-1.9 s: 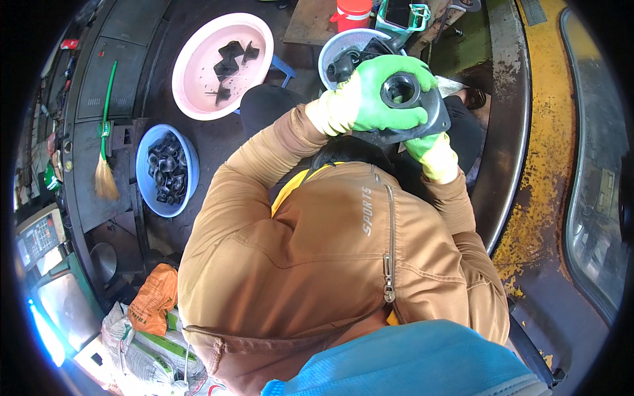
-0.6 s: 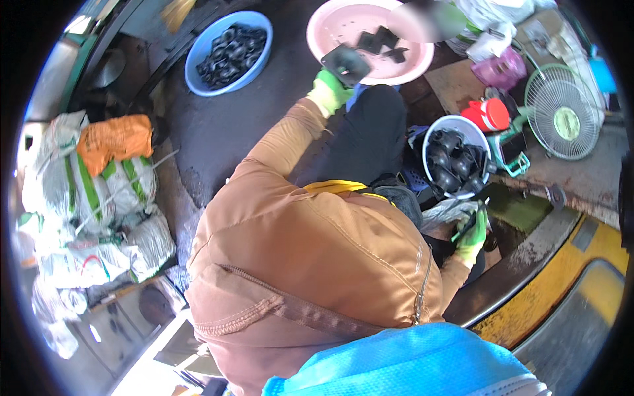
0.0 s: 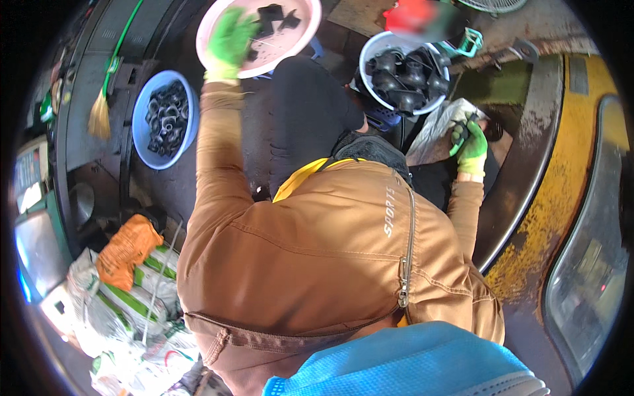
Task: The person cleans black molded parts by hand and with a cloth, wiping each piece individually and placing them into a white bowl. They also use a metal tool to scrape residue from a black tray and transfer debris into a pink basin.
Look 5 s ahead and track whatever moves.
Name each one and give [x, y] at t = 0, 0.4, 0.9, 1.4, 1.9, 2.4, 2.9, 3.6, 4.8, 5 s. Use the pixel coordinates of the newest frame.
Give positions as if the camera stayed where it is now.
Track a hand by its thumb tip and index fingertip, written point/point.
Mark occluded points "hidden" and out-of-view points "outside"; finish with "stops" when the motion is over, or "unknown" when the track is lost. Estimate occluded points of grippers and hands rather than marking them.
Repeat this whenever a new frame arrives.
black molded flanged part: hidden [438, 62] [446, 52] [465, 117] [456, 140] [465, 117] [452, 138] [449, 143] [460, 131] [443, 145]
small metal trimming knife: [462, 137] [455, 137] [454, 117] hidden hidden hidden hidden hidden hidden hidden
left hand: [244, 26]/[250, 15] [438, 66]/[437, 48] [449, 65]/[446, 35] [468, 131]/[473, 95] [454, 159]/[475, 140] [467, 139]/[480, 94] [451, 153]/[474, 134] [450, 163]/[474, 145] [460, 147]/[479, 130] [443, 160]/[467, 150]
right hand: [470, 123]/[467, 117] [463, 122]/[461, 116] [458, 114]/[454, 108] [439, 106]/[448, 91] [421, 153]/[434, 111] [440, 113]/[454, 94] [419, 149]/[435, 113] [417, 149]/[435, 113] [431, 142]/[437, 112] [432, 149]/[427, 113]

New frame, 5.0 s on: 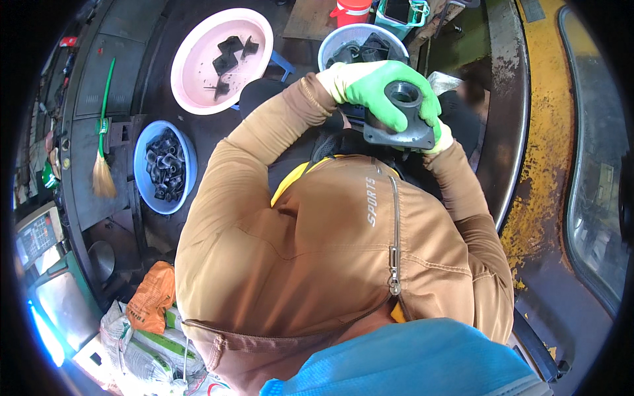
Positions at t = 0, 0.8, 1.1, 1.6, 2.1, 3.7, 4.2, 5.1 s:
black molded flanged part: [402, 114] [414, 97] [394, 120] [416, 83] [395, 121] hidden hidden hidden
small metal trimming knife: hidden hidden hidden hidden hidden [444, 89] [350, 92] [355, 63]
left hand: [400, 126]/[425, 109] [417, 113]/[430, 89] [385, 139]/[425, 122] [425, 94]/[425, 61] [384, 141]/[412, 119] [374, 80]/[375, 70] [356, 86]/[360, 87] [330, 59]/[338, 58]
right hand: [396, 122]/[382, 90] [401, 112]/[398, 82] [373, 124]/[376, 88] [391, 77]/[402, 53] [382, 127]/[369, 98] [449, 73]/[438, 71] [470, 107]/[487, 93] [581, 318]/[587, 307]

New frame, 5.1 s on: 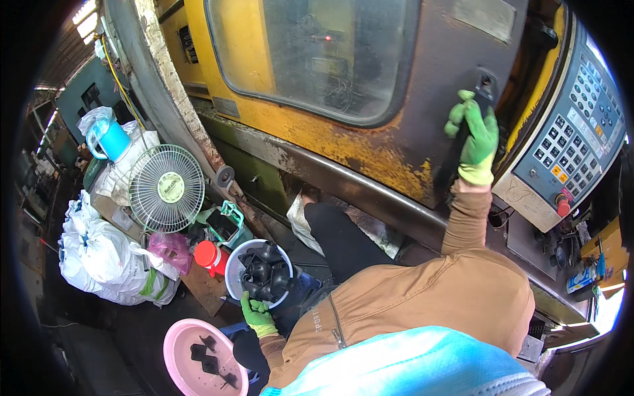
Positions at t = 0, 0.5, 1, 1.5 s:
small metal trimming knife: [253, 287] [240, 279] hidden hidden
yellow sliding machine door with window: [342, 79] [256, 65] [264, 51] [264, 51]
left hand: [245, 298]/[247, 293] [249, 277]/[248, 270] [228, 289]/[235, 284] [238, 264]/[243, 262]
right hand: [469, 101]/[461, 95] [291, 58]/[293, 61] [368, 9]/[368, 8] [403, 25]/[407, 24]

